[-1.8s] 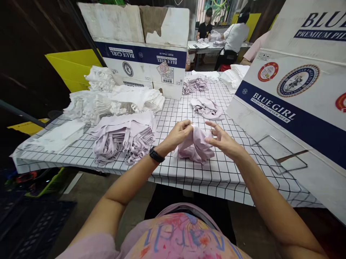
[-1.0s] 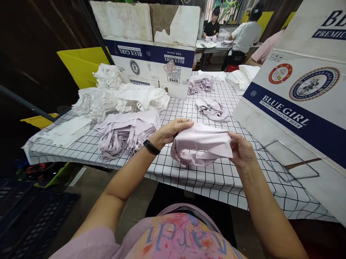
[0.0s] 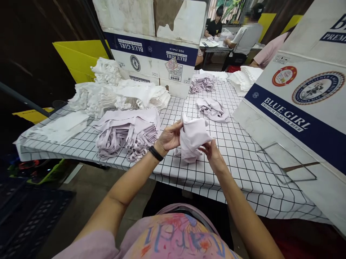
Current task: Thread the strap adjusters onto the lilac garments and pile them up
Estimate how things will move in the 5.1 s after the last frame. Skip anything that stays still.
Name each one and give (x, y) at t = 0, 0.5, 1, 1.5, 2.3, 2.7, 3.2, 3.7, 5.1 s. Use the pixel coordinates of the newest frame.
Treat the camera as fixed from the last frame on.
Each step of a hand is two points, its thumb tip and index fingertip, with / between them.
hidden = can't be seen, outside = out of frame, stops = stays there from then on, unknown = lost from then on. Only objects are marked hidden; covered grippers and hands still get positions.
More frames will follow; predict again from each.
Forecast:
lilac strappy garment: (194, 137) (192, 145) (206, 154) (216, 156) (232, 142) (223, 137) (225, 119) (205, 134) (198, 142)
left hand: (184, 123)/(184, 121) (183, 142)/(182, 143) (218, 115)/(225, 124) (232, 126)/(231, 133) (229, 112)/(209, 112) (210, 123)/(203, 118) (194, 107)/(188, 108) (175, 109)/(173, 110) (181, 131)/(184, 133)
right hand: (214, 137)/(198, 141) (205, 139)/(202, 144) (204, 135)/(221, 146) (218, 139)/(223, 150) (247, 137)/(251, 145) (266, 128)/(261, 134) (272, 116)/(270, 123) (274, 121)/(274, 126) (217, 149)/(219, 145)

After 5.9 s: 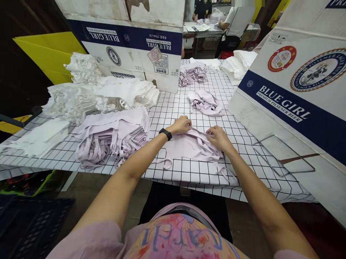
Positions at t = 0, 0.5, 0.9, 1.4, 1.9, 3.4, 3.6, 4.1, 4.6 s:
lilac strappy garment: (192, 146) (198, 146) (210, 159) (217, 167) (230, 152) (216, 191) (191, 153) (195, 143) (186, 145)
left hand: (190, 128)/(191, 128) (182, 125)/(177, 125) (177, 137)/(173, 136) (169, 135)/(164, 131) (158, 110)/(159, 104) (148, 153)/(143, 150) (162, 135)/(163, 134) (190, 140)/(194, 135) (217, 155)/(220, 148)
right hand: (205, 135)/(205, 135) (233, 134)/(234, 141) (266, 134)/(269, 145) (316, 146)/(303, 152) (319, 159)/(316, 161) (304, 162)/(305, 145) (221, 138)/(222, 135) (219, 140)/(218, 136) (214, 187)/(214, 188)

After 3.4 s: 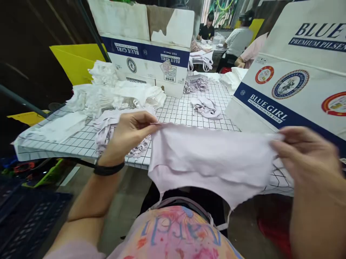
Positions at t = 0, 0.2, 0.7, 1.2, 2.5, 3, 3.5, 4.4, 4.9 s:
lilac strappy garment: (211, 160) (192, 146) (195, 139) (187, 141) (191, 142) (194, 138) stops
left hand: (164, 128)/(161, 127) (169, 128)/(169, 128) (192, 136)/(195, 132) (214, 150)/(217, 145) (218, 153)/(221, 141) (198, 147)/(200, 144) (203, 142)/(202, 145) stops
right hand: (274, 141)/(276, 132) (218, 134)/(219, 133) (216, 138)/(216, 135) (211, 176)/(211, 179) (241, 209)/(233, 199) (225, 170)/(223, 166) (214, 154)/(212, 153) (209, 143)/(210, 147) (204, 142)/(204, 147)

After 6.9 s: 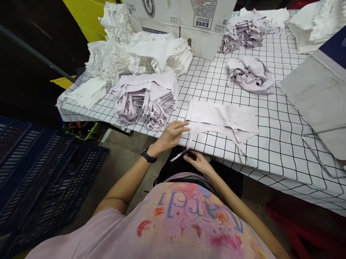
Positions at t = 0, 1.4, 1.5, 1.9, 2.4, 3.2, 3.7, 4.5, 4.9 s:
left hand: (181, 131)/(191, 130) (193, 150)/(203, 148) (193, 151)/(203, 148) (198, 140)/(201, 138) (206, 121)/(208, 123) (213, 124)/(208, 126) (212, 125)/(208, 127) (207, 122)/(208, 125) (188, 124)/(197, 121)
right hand: (183, 156)/(182, 153) (228, 150)/(223, 147) (234, 140)/(227, 139) (228, 132)/(224, 134) (219, 130)/(217, 136) (211, 122)/(214, 130) (211, 122)/(212, 129) (210, 130)/(208, 134) (240, 131)/(237, 125)

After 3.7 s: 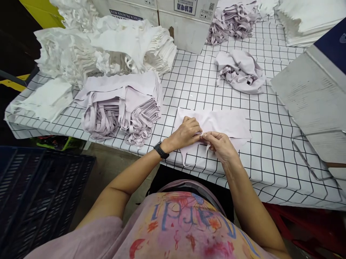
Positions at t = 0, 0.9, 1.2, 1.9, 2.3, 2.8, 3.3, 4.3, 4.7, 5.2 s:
lilac strappy garment: (213, 127) (212, 128) (208, 127) (209, 127) (211, 126) (220, 123) (252, 101) (264, 154) (275, 101) (274, 110)
left hand: (203, 134)/(199, 135) (197, 132)/(198, 135) (177, 134)/(186, 130) (178, 115)/(183, 106) (179, 111)/(180, 111) (178, 107)/(182, 103) (179, 72)/(183, 64) (147, 86)/(162, 88) (172, 69)/(179, 55) (148, 69)/(159, 60)
right hand: (202, 134)/(203, 140) (201, 144)/(199, 146) (233, 141)/(229, 132) (248, 113)/(247, 110) (246, 112)/(247, 112) (269, 113)/(272, 103) outside outside outside unknown

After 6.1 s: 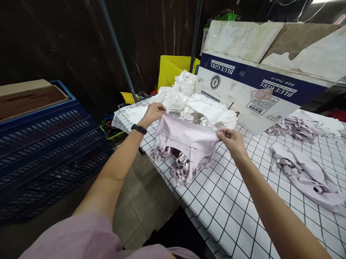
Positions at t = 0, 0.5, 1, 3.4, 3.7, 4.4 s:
lilac strappy garment: (187, 137) (191, 134) (196, 133) (191, 137) stops
lilac strappy garment: (307, 173) (307, 173) (307, 173) outside outside hidden
left hand: (164, 115)/(165, 113) (171, 120)/(177, 118) (184, 129)/(184, 131) unknown
right hand: (215, 132)/(217, 132) (214, 133)/(215, 131) (212, 138)/(212, 135) outside outside unknown

